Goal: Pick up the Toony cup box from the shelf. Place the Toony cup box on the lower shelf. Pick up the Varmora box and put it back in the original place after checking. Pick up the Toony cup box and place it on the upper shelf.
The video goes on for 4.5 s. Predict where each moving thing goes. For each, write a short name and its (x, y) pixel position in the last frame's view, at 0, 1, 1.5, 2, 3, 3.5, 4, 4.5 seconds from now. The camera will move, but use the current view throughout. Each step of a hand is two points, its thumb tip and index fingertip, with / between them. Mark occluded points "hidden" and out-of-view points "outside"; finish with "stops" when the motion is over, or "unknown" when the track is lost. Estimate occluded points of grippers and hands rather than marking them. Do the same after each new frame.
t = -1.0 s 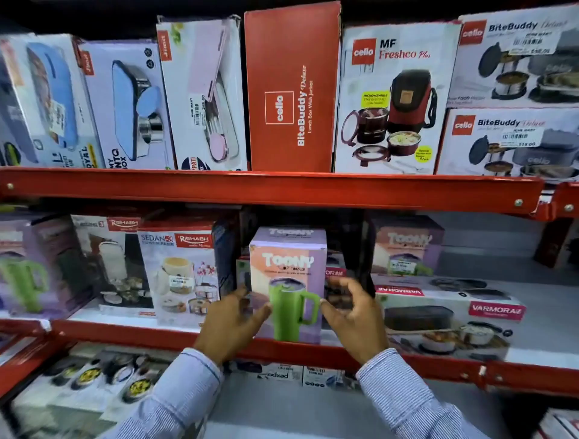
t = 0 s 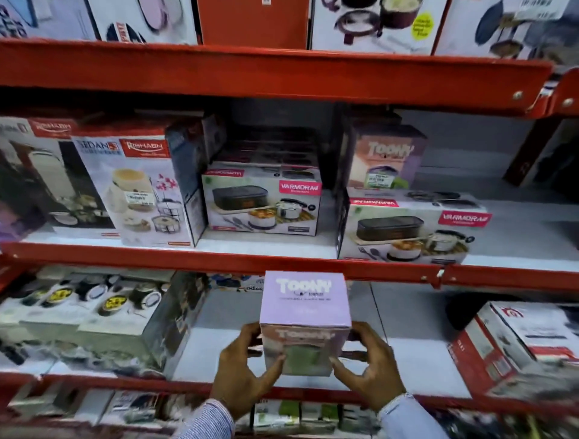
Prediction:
purple Toony cup box: (304, 324) (308, 327) (308, 327) (308, 327) (308, 327) (308, 327) (311, 336) (354, 298)
Varmora lunch box carton: (412, 226) (412, 226) (412, 196) (298, 195) (256, 220) stops
left hand: (287, 356)/(273, 324) (339, 239)/(332, 218) (342, 215)/(334, 181) (228, 220)/(215, 189) (205, 245)/(190, 221) (222, 318)/(216, 292) (292, 361)/(281, 325) (331, 330)/(308, 277)
right hand: (332, 358)/(337, 325) (465, 249)/(499, 237) (476, 228)/(493, 202) (373, 224)/(380, 201) (319, 245)/(322, 226) (374, 301)/(371, 295) (332, 364)/(329, 335) (378, 333)/(385, 309)

